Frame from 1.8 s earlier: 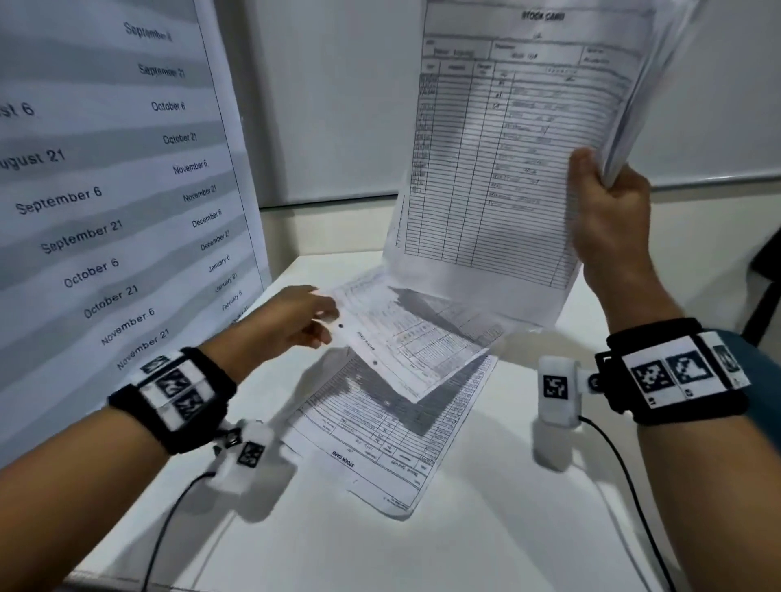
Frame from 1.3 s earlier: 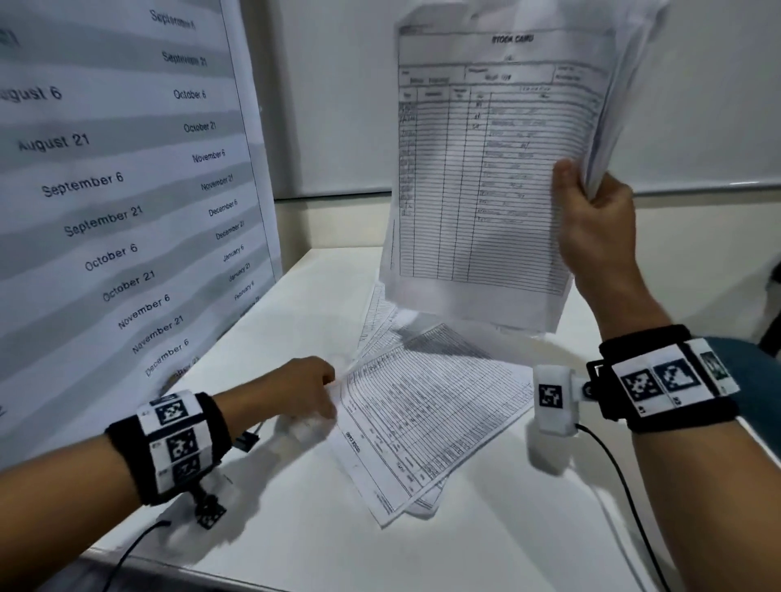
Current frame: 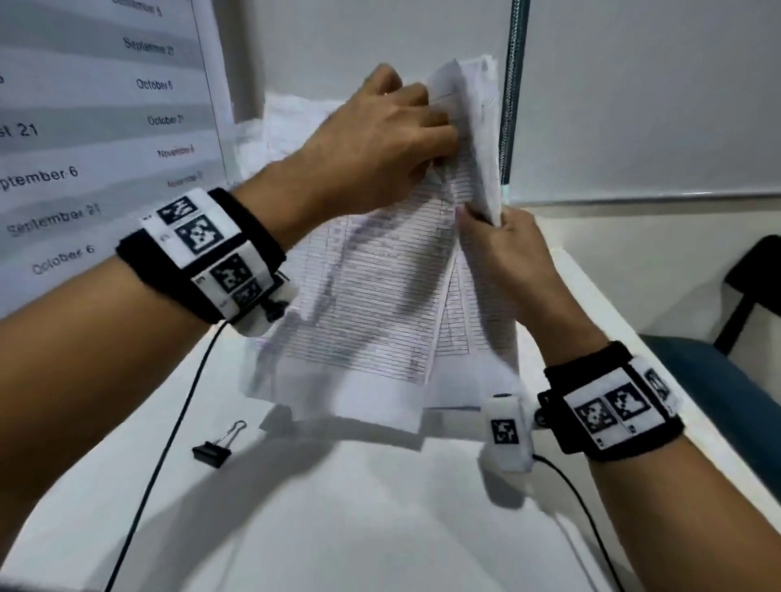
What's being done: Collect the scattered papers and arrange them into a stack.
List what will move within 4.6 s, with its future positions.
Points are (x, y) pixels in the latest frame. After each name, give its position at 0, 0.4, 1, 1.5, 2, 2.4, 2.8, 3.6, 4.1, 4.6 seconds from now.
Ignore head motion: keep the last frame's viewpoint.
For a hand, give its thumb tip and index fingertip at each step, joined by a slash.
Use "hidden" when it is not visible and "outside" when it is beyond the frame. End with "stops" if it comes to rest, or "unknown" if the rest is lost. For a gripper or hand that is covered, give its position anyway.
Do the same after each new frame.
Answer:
stack of stock card papers: (470, 262) (418, 237) (419, 229) (420, 259) (248, 169) (234, 180) (220, 182) (228, 183) (214, 182) (229, 180)
stock card sheet: (360, 287) (393, 279) hidden hidden hidden hidden hidden hidden hidden hidden
stock card sheet: (424, 364) (424, 364) (424, 364) (424, 364) (369, 343) (380, 392) (371, 402) (374, 341) (312, 379) (238, 355)
left hand: (431, 159)/(439, 151) (457, 124)/(476, 66) (354, 196)/(339, 182) (377, 238)/(374, 221) (172, 138)/(140, 151) (162, 141)/(136, 151) (152, 145)/(120, 154) (124, 137)/(126, 147) (121, 138)/(114, 146) (165, 146)/(145, 148)
right hand: (457, 204)/(459, 236) (451, 206)/(461, 203) (477, 219)/(483, 203) (487, 219)/(469, 217) (377, 328)/(393, 332) (359, 378)/(336, 344) (359, 368)/(365, 364) (351, 363)/(334, 367) (368, 332)/(367, 344) (440, 240)/(432, 201)

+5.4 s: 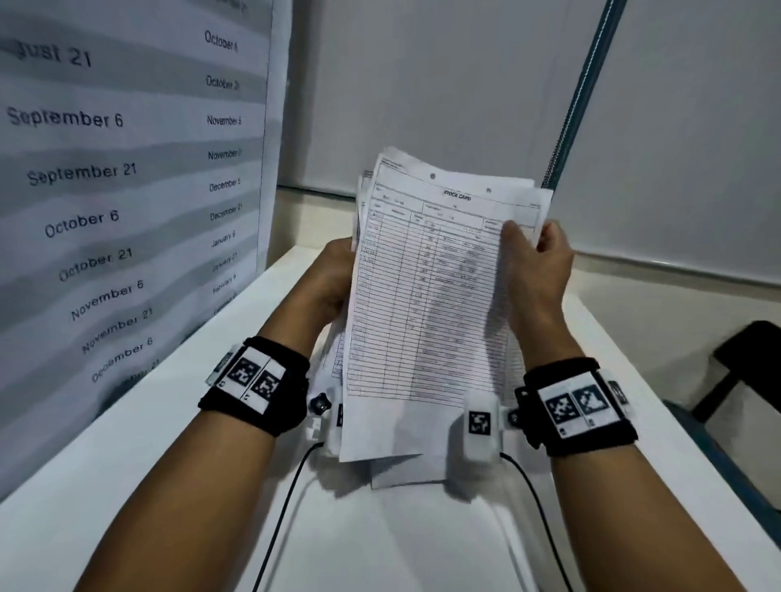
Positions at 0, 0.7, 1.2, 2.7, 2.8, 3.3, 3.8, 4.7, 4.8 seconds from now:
stack of stock card papers: (427, 305) (446, 281) (456, 283) (322, 183) (322, 183) (343, 192) (346, 193) (428, 259) (451, 291)
stock card sheet: (433, 311) (452, 277) hidden hidden hidden hidden hidden hidden hidden
stock card sheet: hidden hidden hidden (492, 417) (508, 452) (520, 467) (513, 535) (450, 328) (456, 304)
stock card sheet: hidden hidden hidden (426, 464) (424, 511) (424, 511) (424, 511) (424, 511) hidden
left hand: (390, 260)/(396, 262) (388, 233)/(378, 207) (395, 214)/(389, 197) (263, 145)/(253, 138) (265, 146)/(255, 138) (292, 146)/(284, 140) (292, 142)/(286, 138) (370, 216)/(369, 214) (391, 224)/(383, 233)
right hand: (509, 222)/(511, 225) (524, 232)/(569, 215) (534, 239)/(532, 236) (453, 394)/(457, 393) (459, 379)/(466, 363) (478, 397)/(473, 388) (447, 447)/(449, 437) (522, 230)/(524, 214) (546, 233)/(550, 217)

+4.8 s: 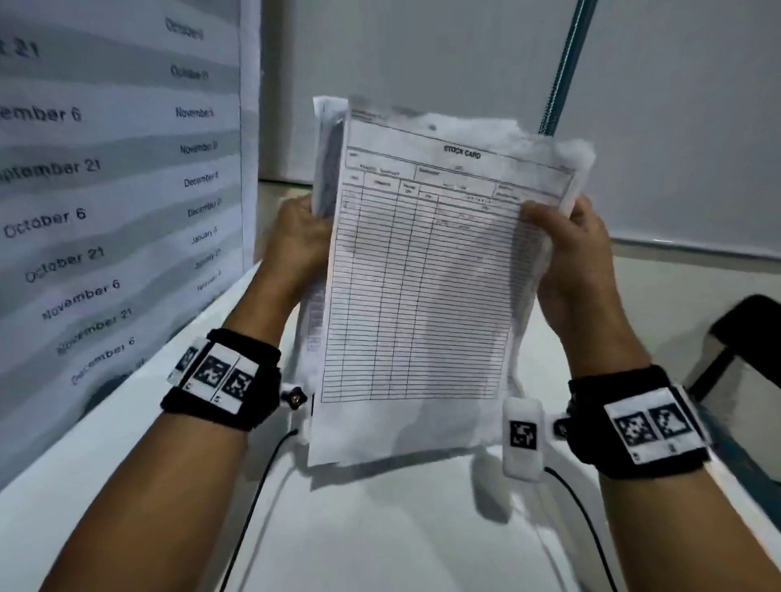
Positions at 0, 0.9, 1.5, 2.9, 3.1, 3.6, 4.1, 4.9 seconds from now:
stack of stock card papers: (427, 275) (458, 278) (449, 281) (432, 252) (430, 295) (458, 297) (470, 255) (449, 329)
left hand: (363, 209)/(356, 219) (384, 198)/(377, 181) (393, 176)/(376, 170) (390, 222)/(387, 209) (390, 291)/(377, 285) (356, 208)/(371, 213) (380, 235)/(372, 215) (356, 255)/(310, 213)
right hand: (521, 210)/(523, 193) (545, 204)/(560, 188) (552, 188)/(533, 178) (484, 266)/(487, 256) (478, 314)/(478, 311) (543, 259)/(552, 241) (577, 244)/(579, 242) (550, 282)/(558, 286)

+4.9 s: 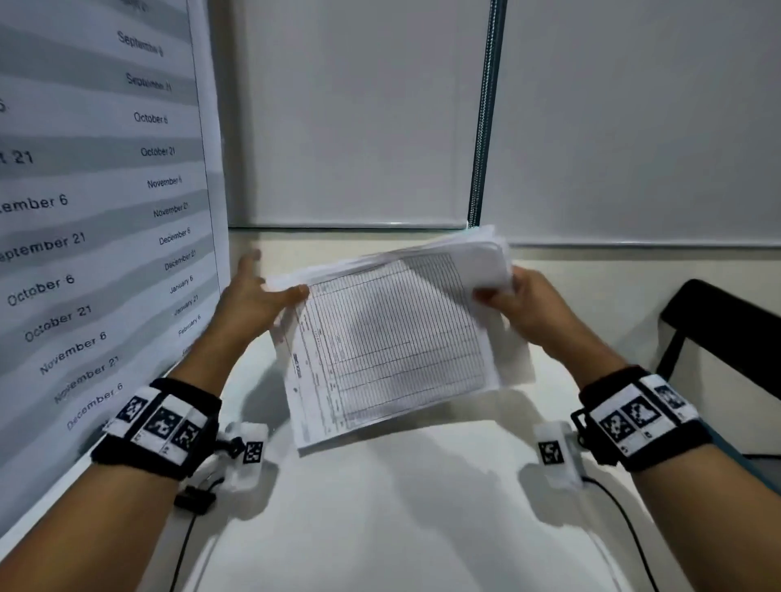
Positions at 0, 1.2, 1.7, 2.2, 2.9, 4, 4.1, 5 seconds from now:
stack of stock card papers: (397, 342) (398, 291) (383, 293) (384, 291) (389, 318) (411, 302) (403, 305) (401, 318)
left hand: (311, 288)/(270, 257) (354, 272)/(351, 259) (344, 241)/(292, 135) (302, 242)/(299, 228) (333, 310)/(326, 309) (354, 247)/(357, 236) (332, 245)/(334, 235) (312, 221)/(312, 205)
right hand: (474, 292)/(482, 295) (439, 271)/(442, 265) (431, 285)/(434, 291) (497, 275)/(496, 256) (457, 338)/(465, 343) (489, 189)/(483, 188) (479, 203)/(474, 197) (486, 237)/(472, 233)

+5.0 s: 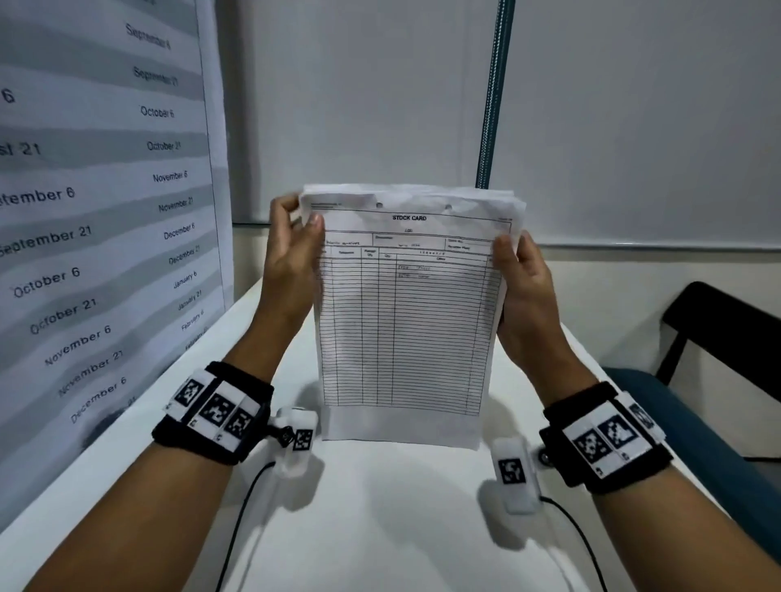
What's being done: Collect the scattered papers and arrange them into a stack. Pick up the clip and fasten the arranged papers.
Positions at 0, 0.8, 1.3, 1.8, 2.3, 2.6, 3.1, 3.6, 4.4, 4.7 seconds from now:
stack of stock card papers: (409, 315) (404, 327) (400, 316) (407, 316) (393, 392) (400, 422) (407, 419) stops
black binder clip: (197, 493) (197, 493) (197, 493) (197, 493) (197, 493) (197, 493) (197, 493) (213, 464) (425, 251) (424, 250)
left hand: (319, 217)/(320, 201) (330, 207)/(330, 190) (353, 208)/(348, 201) (350, 264)/(358, 265) (342, 340)/(343, 349) (339, 382)/(345, 375) (274, 433)/(248, 414) (226, 457)/(236, 443) (416, 229)/(417, 207) (405, 222)/(423, 209)
right hand: (495, 235)/(480, 231) (469, 247)/(456, 238) (455, 245)/(466, 220) (463, 291)/(454, 283) (445, 355)/(444, 366) (449, 389)/(451, 396) (446, 356)/(465, 360) (418, 321)/(434, 321) (434, 257)/(420, 256) (420, 262)/(421, 250)

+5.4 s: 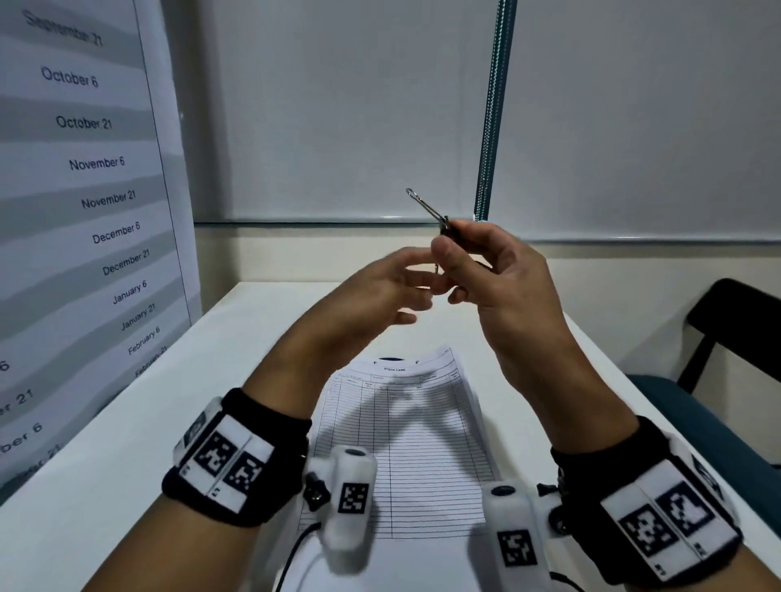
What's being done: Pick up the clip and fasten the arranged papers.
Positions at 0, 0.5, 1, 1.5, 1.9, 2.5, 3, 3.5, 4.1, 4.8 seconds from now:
stack of stock card papers: (403, 464) (403, 464) (403, 464) (403, 464) (403, 464) (396, 469) (401, 465) (409, 310) (416, 336) (407, 342)
black binder clip: (448, 229) (429, 250) (403, 265) (406, 277) (418, 301) (413, 436) (426, 433) (499, 206) (514, 240) (471, 236)
left hand: (426, 297)/(448, 251) (412, 235)/(424, 217) (388, 220)/(394, 194) (405, 267)/(412, 255) (403, 298)/(402, 285) (353, 390)/(332, 393) (355, 392)/(349, 389) (334, 244)/(328, 215) (329, 216)/(294, 148) (320, 217)/(333, 167)
right hand: (435, 242)/(440, 228) (433, 243)/(428, 247) (431, 255)/(408, 269) (428, 252)/(432, 255) (430, 289)/(423, 287) (417, 416)/(435, 426) (431, 421)/(440, 429) (514, 215)/(501, 211) (525, 256)/(521, 226) (450, 243)/(473, 219)

